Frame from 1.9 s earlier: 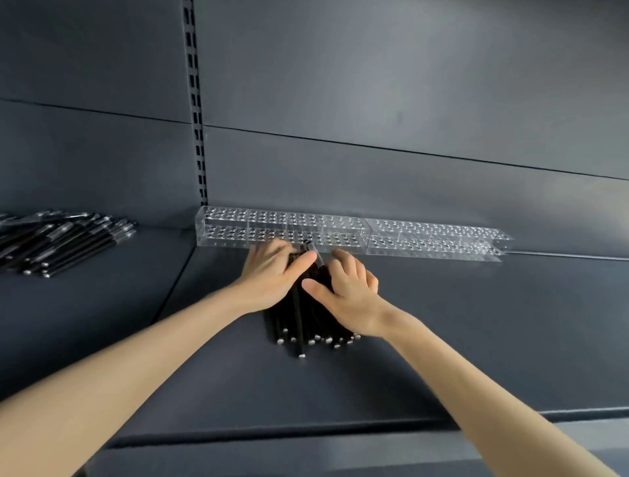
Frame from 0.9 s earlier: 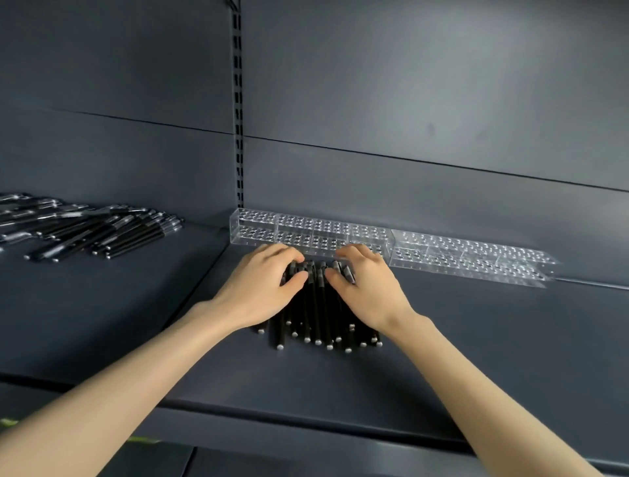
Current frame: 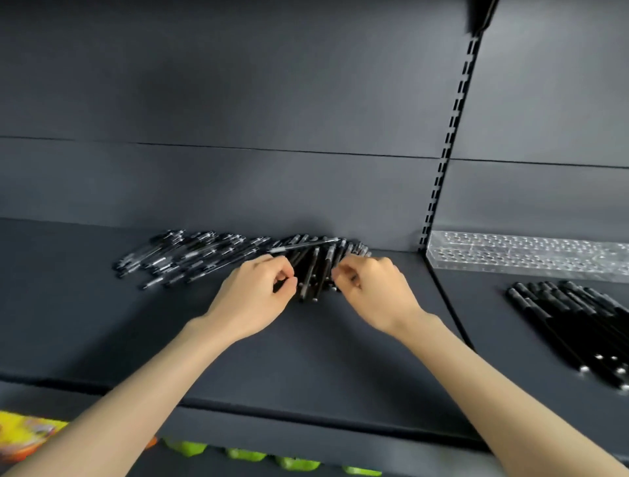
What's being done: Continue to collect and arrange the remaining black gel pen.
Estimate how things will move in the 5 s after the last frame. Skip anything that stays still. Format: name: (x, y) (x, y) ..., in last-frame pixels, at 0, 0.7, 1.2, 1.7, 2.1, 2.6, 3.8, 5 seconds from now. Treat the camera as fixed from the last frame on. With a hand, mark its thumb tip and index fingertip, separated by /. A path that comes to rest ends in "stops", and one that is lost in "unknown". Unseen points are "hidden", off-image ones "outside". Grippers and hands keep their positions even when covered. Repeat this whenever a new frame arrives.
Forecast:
bunch of black gel pens: hidden hidden hidden hidden (283, 227) (288, 240) (289, 254) (285, 249)
left hand: (293, 275)/(295, 278) (279, 248)/(276, 249) (241, 242)/(247, 234) (271, 252)/(261, 249) (272, 250)/(263, 253) (244, 259)/(232, 254) (251, 246)/(241, 257) (243, 247)/(222, 259)
right hand: (335, 267)/(339, 278) (294, 246)/(299, 245) (280, 251)/(289, 244) (282, 251)/(285, 245) (270, 220)/(272, 228) (276, 224)/(268, 227) (269, 225)/(266, 239) (271, 225)/(260, 234)

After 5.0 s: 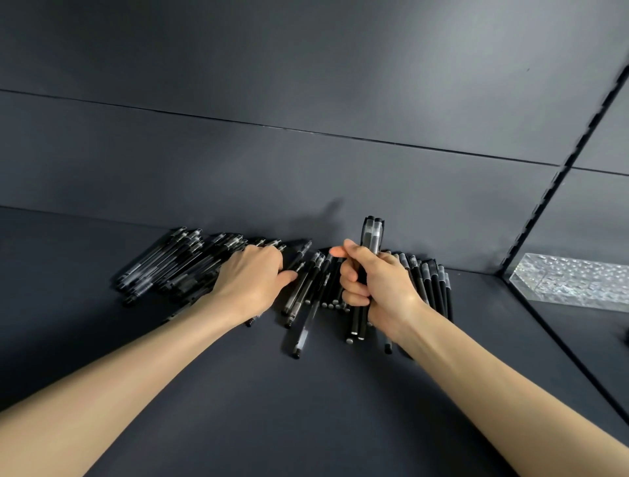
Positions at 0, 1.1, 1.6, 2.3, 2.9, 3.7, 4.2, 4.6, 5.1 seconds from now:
bunch of black gel pens: (365, 275) (398, 263) (394, 268) (398, 256) (377, 260) (323, 285) (344, 270) (440, 258) (427, 263)
left hand: (295, 264)/(268, 280) (344, 268)/(322, 256) (336, 275)/(309, 262) (355, 232)/(352, 256) (373, 286)/(339, 305) (376, 237)/(378, 220) (388, 205)/(382, 204) (382, 275)/(365, 270) (369, 292)/(340, 274)
right hand: (345, 241)/(329, 253) (383, 226)/(377, 241) (377, 230)/(370, 245) (377, 218)/(371, 234) (355, 222)/(369, 247) (277, 285)/(290, 292) (299, 273)/(319, 294) (402, 247)/(421, 261) (391, 255)/(412, 273)

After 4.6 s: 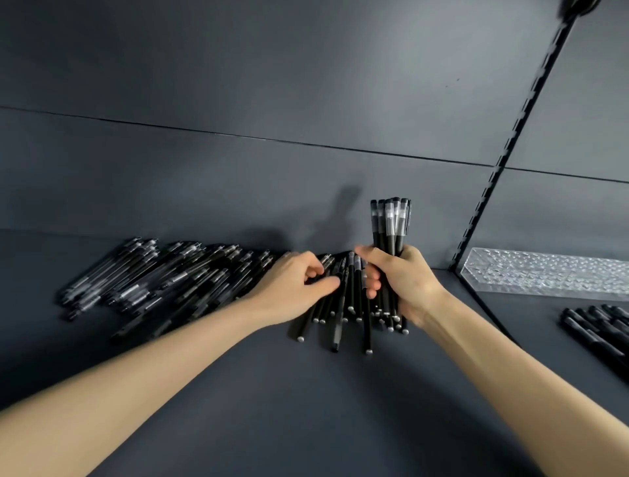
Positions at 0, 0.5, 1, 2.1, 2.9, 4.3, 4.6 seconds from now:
bunch of black gel pens: (389, 256) (378, 262) (375, 264) (323, 259) (288, 293) outside outside
left hand: (338, 275)/(324, 271) (329, 293)/(302, 277) (303, 265)/(294, 269) (317, 300)/(312, 313) (332, 258)/(333, 233) outside outside
right hand: (355, 247)/(372, 259) (345, 255)/(364, 271) (341, 255)/(352, 272) (285, 255)/(284, 265) (250, 320)/(253, 318) outside outside

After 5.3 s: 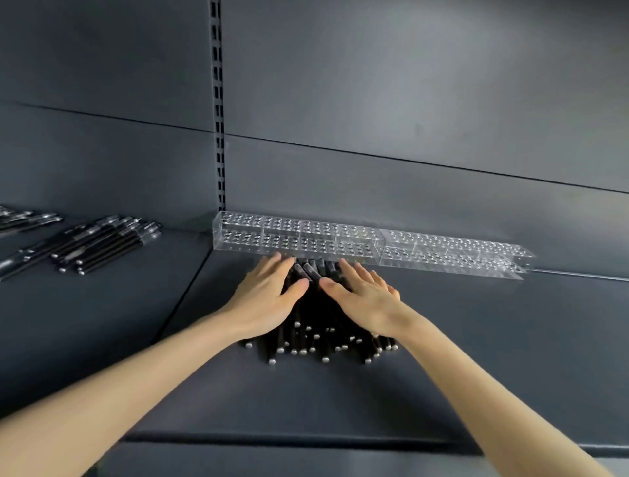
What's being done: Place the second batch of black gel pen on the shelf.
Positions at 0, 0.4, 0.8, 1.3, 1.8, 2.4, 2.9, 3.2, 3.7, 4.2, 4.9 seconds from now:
bunch of black gel pens: (316, 310) (309, 311) (307, 310) (303, 297) stops
bunch of black gel pens: (108, 244) (108, 244) (108, 244) (108, 244) (108, 244) (89, 238) (86, 238) (82, 239) (60, 209) (70, 211) (113, 207)
left hand: (306, 274)/(291, 247) (311, 278)/(294, 249) (299, 272)/(292, 249) (204, 241)/(207, 252) (5, 265)/(12, 269) (51, 244)/(66, 224) (62, 232)/(54, 226) (57, 234)/(49, 225) (47, 213)/(8, 222) (35, 211)/(61, 222) (24, 202)/(34, 210)
right hand: (324, 277)/(339, 256) (320, 278)/(330, 259) (323, 276)/(333, 263) (264, 242)/(254, 249) (50, 256)/(53, 266) (77, 232)/(99, 222) (66, 237)/(88, 218) (56, 235)/(84, 213) (52, 219)/(79, 203) (43, 168)/(45, 185) (89, 174)/(73, 185)

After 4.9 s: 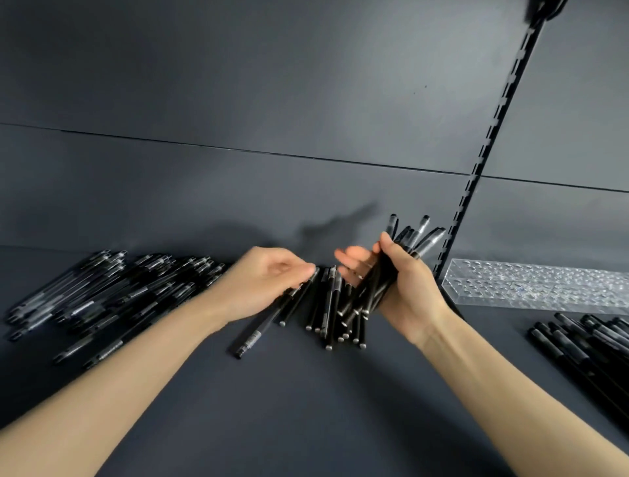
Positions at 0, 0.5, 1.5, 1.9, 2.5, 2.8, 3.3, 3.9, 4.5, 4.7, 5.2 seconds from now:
bunch of black gel pens: (388, 268) (377, 287) (386, 288) (366, 294) (371, 287) (396, 278) (394, 288) (390, 296) (380, 288) (368, 289) (360, 282)
left hand: (314, 270)/(315, 276) (288, 296)/(268, 290) (318, 295)/(320, 281) (280, 293)/(276, 285) (318, 276)/(303, 301) (357, 284)/(342, 303) (339, 308)/(325, 289) (346, 309)/(317, 286) (343, 294)/(339, 296) (351, 302)/(348, 318) (351, 276)/(347, 253)
right hand: (374, 233)/(371, 250) (343, 260)/(359, 275) (361, 259)/(365, 269) (334, 269)/(348, 279) (341, 255)/(343, 270) (369, 252)/(385, 266) (365, 271)/(376, 282) (360, 280)/(354, 278) (359, 254)/(348, 263) (348, 257)/(340, 265) (321, 287)/(324, 267)

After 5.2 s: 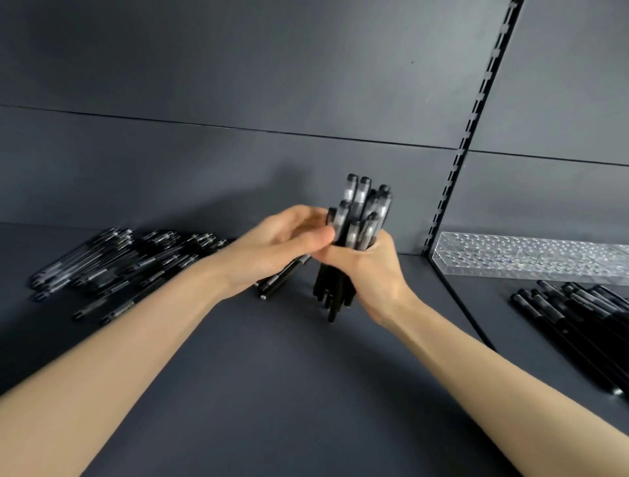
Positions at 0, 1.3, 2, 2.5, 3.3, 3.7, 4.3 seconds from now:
bunch of black gel pens: (348, 246) (338, 252) (325, 253) (323, 254) (334, 251) (336, 248) (337, 245)
left hand: (335, 235)/(336, 220) (324, 228)/(339, 222) (345, 243)/(341, 183) (347, 229)/(361, 194) (274, 258)/(261, 264) (305, 260)/(304, 264) (284, 266)/(258, 279)
right hand: (311, 248)/(313, 230) (319, 266)/(305, 241) (304, 276)/(298, 261) (293, 273)/(298, 264) (300, 246)/(307, 250) (304, 238)/(308, 241) (304, 246)/(310, 243)

